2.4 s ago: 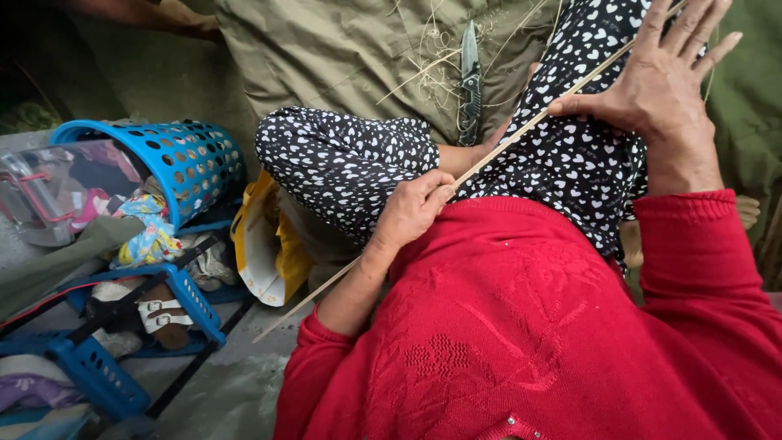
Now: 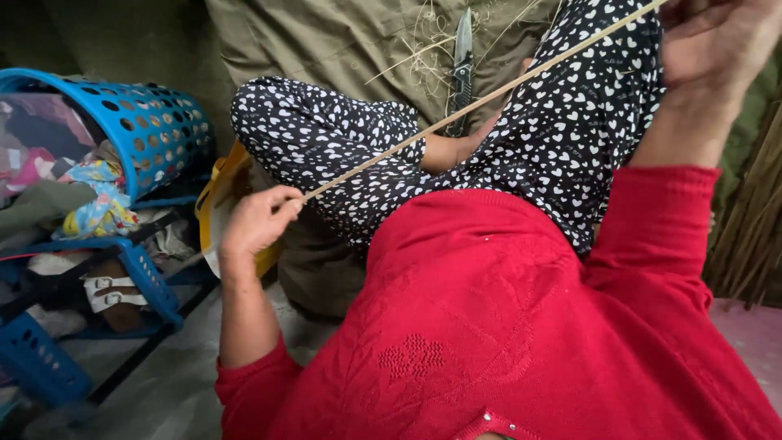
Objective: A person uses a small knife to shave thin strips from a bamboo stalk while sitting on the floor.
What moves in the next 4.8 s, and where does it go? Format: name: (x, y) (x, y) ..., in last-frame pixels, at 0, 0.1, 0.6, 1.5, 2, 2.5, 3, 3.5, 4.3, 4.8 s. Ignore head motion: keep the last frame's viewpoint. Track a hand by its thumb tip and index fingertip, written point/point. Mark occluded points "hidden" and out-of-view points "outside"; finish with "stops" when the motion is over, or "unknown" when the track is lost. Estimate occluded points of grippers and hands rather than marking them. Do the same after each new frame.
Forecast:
long thin bamboo strip: (458, 114) (440, 118) (358, 156) (319, 145) (356, 133) (364, 132) (365, 128) (341, 154) (337, 161) (327, 157)
small knife with dark handle: (462, 73) (462, 73) (464, 69) (469, 60) (577, 52) (569, 50) (543, 63) (555, 39) (557, 50) (545, 65)
left hand: (297, 206)/(302, 201) (301, 194)/(299, 189) (477, 79)/(483, 58) (443, 42)/(442, 34) (457, 50)/(467, 43) (469, 47)/(474, 51) (477, 56)/(480, 48) (473, 48)/(467, 47) (469, 61)/(468, 58) (460, 39)/(453, 46)
right hand: outside outside/(657, 3) (492, 68)/(489, 67) (465, 79)/(477, 31) (578, 7)/(552, 17) outside/(542, 25) outside/(527, 41) outside/(538, 4) outside/(540, 38) (554, 13)/(533, 6)

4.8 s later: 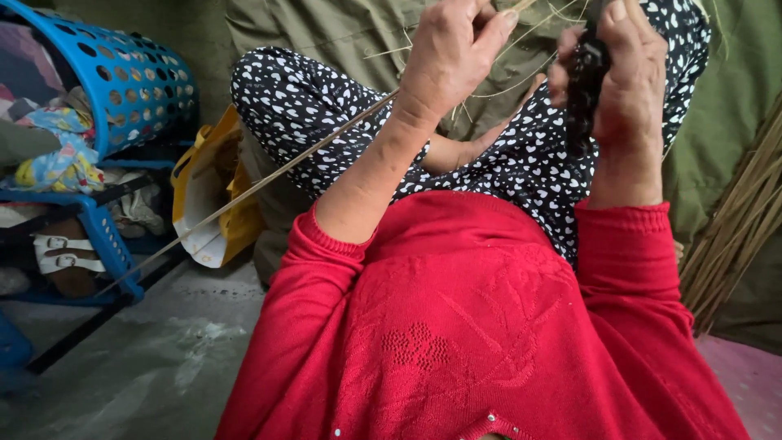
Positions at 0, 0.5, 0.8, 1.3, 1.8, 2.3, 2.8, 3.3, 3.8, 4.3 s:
long thin bamboo strip: (348, 126) (346, 140) (337, 145) (332, 152) (336, 148) (326, 138) (318, 154) (323, 163) (328, 148) (315, 154)
small knife with dark handle: (589, 64) (546, 82) (548, 84) (560, 76) (552, 83) (574, 68) (559, 74) (547, 85) (560, 80) (586, 69)
left hand: (511, 22)/(500, 29) (517, 38)/(538, 29) (535, 46)/(565, 18) (546, 39)/(563, 23) (549, 48)/(571, 16) (574, 33)/(563, 40) (530, 29)/(559, 17) (530, 50)/(562, 10) (540, 52)/(551, 33) (535, 34)/(542, 21)
right hand: (610, 11)/(585, 2) (547, 52)/outside (548, 59)/outside (562, 48)/outside (556, 56)/outside (580, 33)/outside (567, 68)/outside (548, 72)/outside (559, 67)/(569, 0) (585, 52)/outside

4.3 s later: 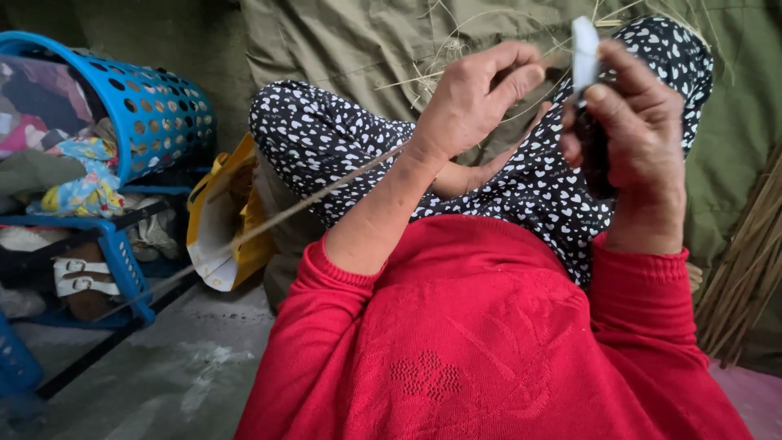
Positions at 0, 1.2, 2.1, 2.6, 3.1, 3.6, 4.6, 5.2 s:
long thin bamboo strip: (330, 188) (350, 183) (354, 181) (349, 185) (351, 172) (350, 188) (345, 195) (348, 195)
small knife with dark handle: (589, 108) (560, 105) (553, 111) (559, 113) (563, 105) (550, 125) (585, 128) (571, 135)
left hand: (538, 77)/(544, 65) (556, 78)/(562, 71) (549, 59)/(567, 49) (547, 80)/(557, 64) (558, 72)/(551, 73) (525, 76)/(561, 51) (538, 91)/(565, 62) (547, 118)/(572, 92)
right hand: (587, 93)/(594, 35) (563, 91)/(578, 29) (559, 95)/(616, 14) (559, 97)/(581, 28) (570, 88)/(573, 37) (548, 111)/(584, 22) (582, 116)/(597, 38) (569, 125)/(572, 63)

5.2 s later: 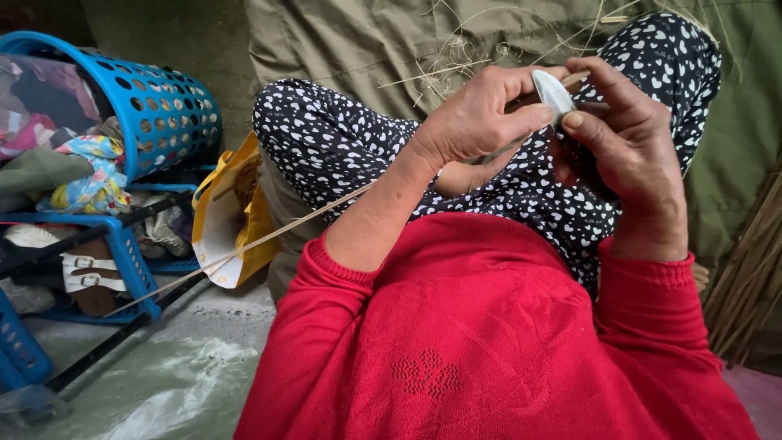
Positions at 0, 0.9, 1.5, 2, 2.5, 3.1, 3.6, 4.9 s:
long thin bamboo strip: (347, 197) (339, 197) (350, 200) (348, 192) (346, 189) (346, 186) (350, 192) (518, 27)
small knife with dark handle: (571, 134) (618, 110) (560, 132) (569, 123) (571, 124) (606, 106) (605, 73) (780, 147)
left hand: (546, 118)/(571, 91) (545, 111)/(565, 90) (547, 101)/(534, 118) (566, 88)/(567, 90) (570, 89)/(575, 80) (566, 73)/(568, 66) (548, 89)/(555, 37) outside
right hand: (568, 125)/(571, 62) (614, 99)/(611, 47) (561, 119)/(586, 47) (572, 106)/(576, 51) (575, 103)/(576, 49) (620, 83)/(630, 31) (592, 51)/(594, 51) outside

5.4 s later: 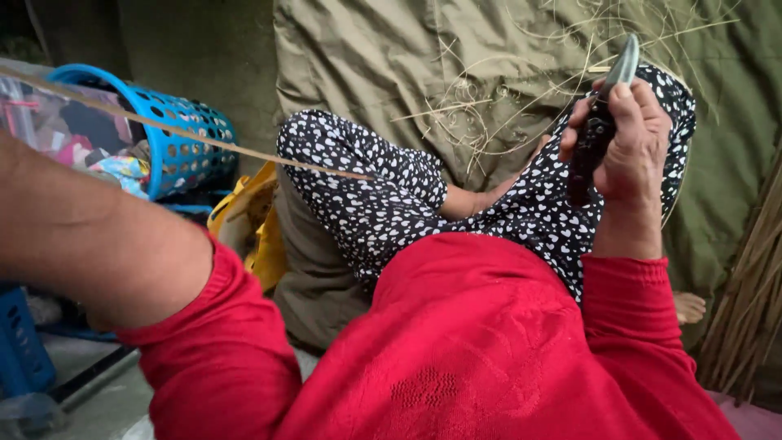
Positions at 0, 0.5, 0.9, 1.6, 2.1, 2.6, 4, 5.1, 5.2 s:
long thin bamboo strip: (159, 125) (336, 130) (437, 134) (466, 141) (462, 153) (456, 153) (452, 163) (429, 161) (451, 157)
small knife with dark handle: (601, 119) (590, 118) (479, 174) (463, 190) (557, 136) (589, 123) (567, 162) (675, 116) (686, 111)
left hand: (84, 22)/(106, 9) (345, 68)/(356, 56) (430, 148)/(438, 139) (416, 173)/(424, 173) (370, 206)/(377, 203) (349, 210)/(359, 195) (451, 160)/(464, 157) (692, 64)/(692, 101) (668, 91)/(692, 85)
right hand: (618, 85)/(603, 84) (610, 96)/(584, 95) (473, 146)/(457, 122) (459, 162)/(452, 161) (561, 102)/(543, 91) (595, 90)/(580, 74) (585, 122)/(574, 127) unknown

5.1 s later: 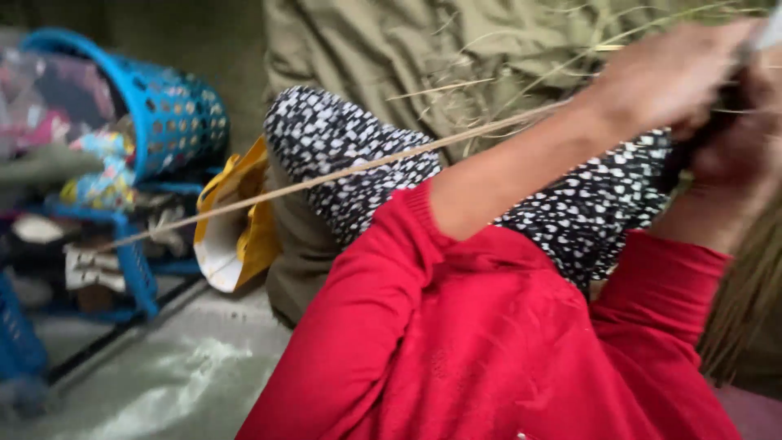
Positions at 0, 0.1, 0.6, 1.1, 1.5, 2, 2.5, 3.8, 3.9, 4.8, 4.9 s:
long thin bamboo strip: (434, 145) (457, 141) (491, 129) (457, 159) (477, 149) (483, 134) (469, 130) (440, 139) (439, 138) (421, 135) (421, 136)
small knife with dark handle: (707, 100) (720, 95) (778, 104) (729, 141) (720, 137) (734, 129) (725, 138) (664, 113) (670, 109) (658, 110) (659, 111)
left hand: (740, 41)/(732, 84) (705, 72)/(732, 65) (698, 84)/(706, 75) (733, 97)/outside (751, 97)/(768, 100) (759, 94)/(760, 88) (751, 95)/(747, 94) (687, 67)/(688, 79) (692, 64)/(696, 72) (693, 63)/(685, 66) (694, 61)/(680, 66)

